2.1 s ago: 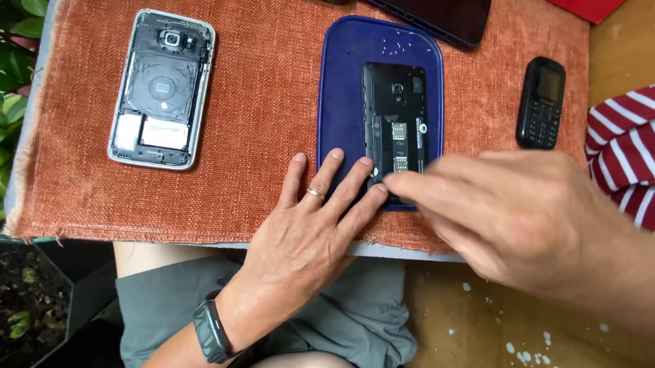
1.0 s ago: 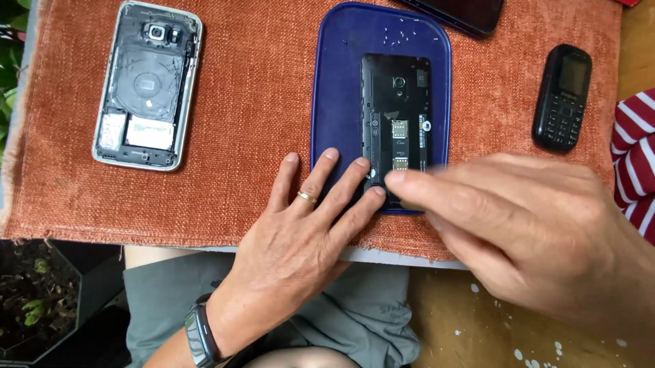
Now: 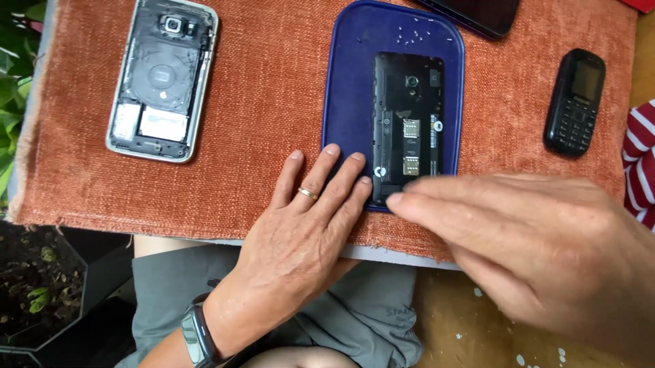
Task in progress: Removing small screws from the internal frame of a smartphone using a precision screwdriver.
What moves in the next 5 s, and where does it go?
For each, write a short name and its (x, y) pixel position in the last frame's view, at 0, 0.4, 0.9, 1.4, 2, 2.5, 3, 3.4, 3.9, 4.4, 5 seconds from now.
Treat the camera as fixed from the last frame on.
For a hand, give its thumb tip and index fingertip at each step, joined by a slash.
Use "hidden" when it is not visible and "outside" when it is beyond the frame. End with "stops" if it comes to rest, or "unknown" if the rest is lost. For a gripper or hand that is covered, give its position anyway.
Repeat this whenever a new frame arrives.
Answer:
gold precision screwdriver: (419, 200) (416, 196) hidden hidden (410, 200) (423, 201) (450, 206) (452, 198) (450, 201) (488, 212) hidden
left hand: (350, 262)/(370, 180) (356, 255)/(377, 182) (359, 233)/(379, 186) (361, 234)/(387, 194) (356, 227)/(384, 193) (360, 228)/(385, 195) (370, 237)/(389, 190) (365, 240)/(390, 190) (368, 240)/(389, 191) (356, 255)/(388, 192) (365, 244)/(389, 188)
right hand: (439, 226)/(400, 200) (428, 201)/(412, 169) (439, 215)/(400, 180) (449, 223)/(413, 199) (438, 238)/(410, 210) (416, 230)/(395, 211) (422, 213)/(396, 199) (418, 210)/(390, 189) (416, 202)/(393, 197) (430, 226)/(394, 186) (418, 231)/(405, 196)

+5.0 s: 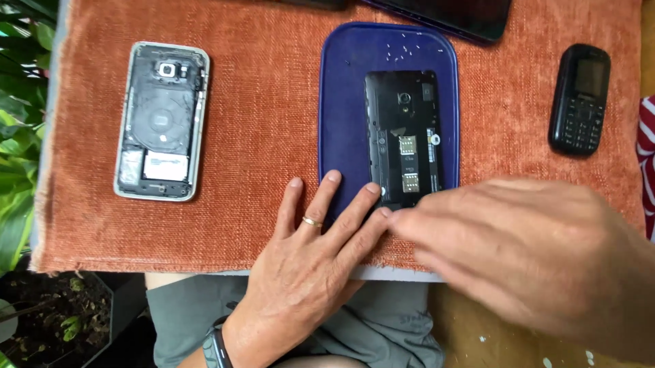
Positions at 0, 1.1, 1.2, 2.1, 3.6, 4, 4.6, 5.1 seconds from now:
left hand: (372, 262)/(389, 208) (361, 252)/(385, 215) (361, 256)/(386, 215) (361, 260)/(386, 214) (368, 266)/(392, 211) (370, 263)/(390, 214) (370, 267)/(390, 215) (363, 276)/(389, 215)
right hand: (418, 256)/(402, 223) (445, 229)/(417, 200) (436, 236)/(430, 197) (441, 244)/(426, 215) (420, 237)/(402, 204) (424, 256)/(390, 229) (418, 256)/(389, 233) (414, 255)/(390, 233)

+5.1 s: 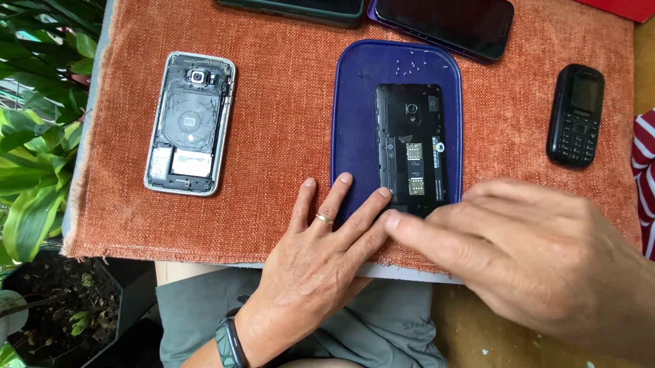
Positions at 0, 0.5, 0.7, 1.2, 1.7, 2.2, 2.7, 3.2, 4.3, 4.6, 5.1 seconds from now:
gold precision screwdriver: hidden hidden hidden (481, 228) (483, 226) (488, 220) (494, 214) hidden (431, 220) (434, 220) (462, 65)
left hand: (368, 274)/(395, 213) (373, 267)/(398, 212) (373, 269)/(399, 209) (370, 266)/(395, 212) (375, 263)/(397, 212) (376, 266)/(399, 212) (370, 269)/(401, 211) (372, 270)/(401, 215) (380, 262)/(402, 217) (377, 272)/(401, 219) (375, 263)/(398, 222)
right hand: (419, 242)/(397, 220) (426, 226)/(411, 198) (420, 238)/(405, 207) (423, 248)/(394, 221) (419, 245)/(393, 216) (428, 224)/(416, 196) (412, 220)/(408, 190) (422, 217)/(421, 194) (428, 222)/(419, 185) (425, 221)/(422, 185) (467, 52)/outside

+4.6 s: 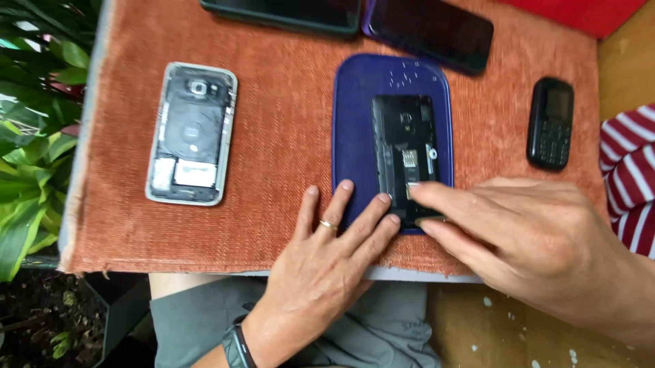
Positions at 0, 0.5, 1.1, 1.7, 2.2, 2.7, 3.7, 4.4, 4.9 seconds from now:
gold precision screwdriver: (432, 219) (449, 78) (419, 86) (420, 88) (530, 213) (497, 232) (503, 236) (492, 231) (489, 230)
left hand: (374, 272)/(397, 220) (373, 263)/(394, 223) (376, 259)/(393, 222) (377, 265)/(395, 223) (370, 276)/(399, 218) stops
right hand: (423, 220)/(420, 187) (453, 66)/(489, 19) (422, 75)/(446, 37) (422, 77)/(448, 38) (529, 196)/(573, 150) (500, 214)/(528, 178) (504, 221)/(543, 189) (500, 234)/(540, 190) (498, 230)/(526, 187)

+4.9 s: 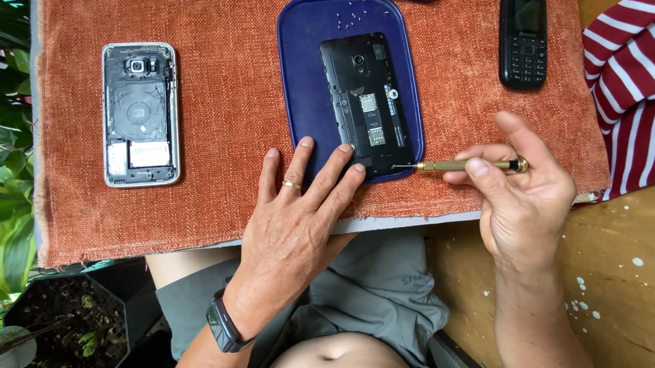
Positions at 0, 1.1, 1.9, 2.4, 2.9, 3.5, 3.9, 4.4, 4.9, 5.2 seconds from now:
gold precision screwdriver: (463, 166) (460, 167) (460, 165) (463, 171) (438, 166) (393, 160) hidden hidden hidden hidden
right hand: (470, 164)/(496, 112) (468, 162)/(493, 116) (469, 155)/(488, 118) (473, 163)/(502, 122) (446, 159)/(423, 120) (403, 151)/(361, 121) (387, 155)/(344, 140) (385, 153)/(353, 125) (382, 155)/(363, 127) (385, 145)/(368, 105)

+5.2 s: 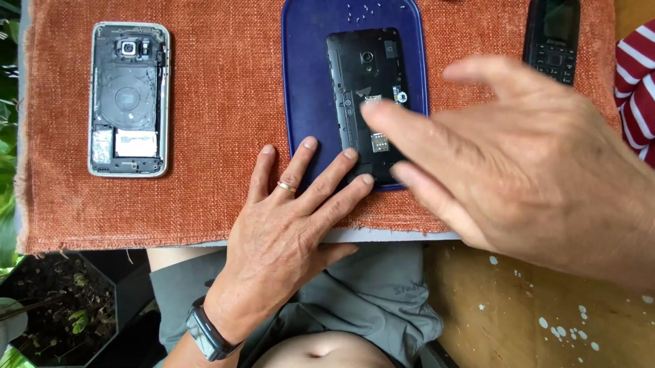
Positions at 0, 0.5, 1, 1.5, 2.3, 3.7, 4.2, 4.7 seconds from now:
left hand: (347, 251)/(368, 178) (344, 243)/(365, 181) (351, 237)/(366, 181) (352, 236)/(363, 181) (352, 240)/(364, 180) (358, 236)/(363, 182) (359, 239)/(363, 183) (362, 241)/(369, 182)
right hand: (392, 160)/(377, 115) (395, 162)/(382, 139) (413, 164)/(357, 142) (400, 163)/(373, 148) (401, 185)/(373, 158) unknown

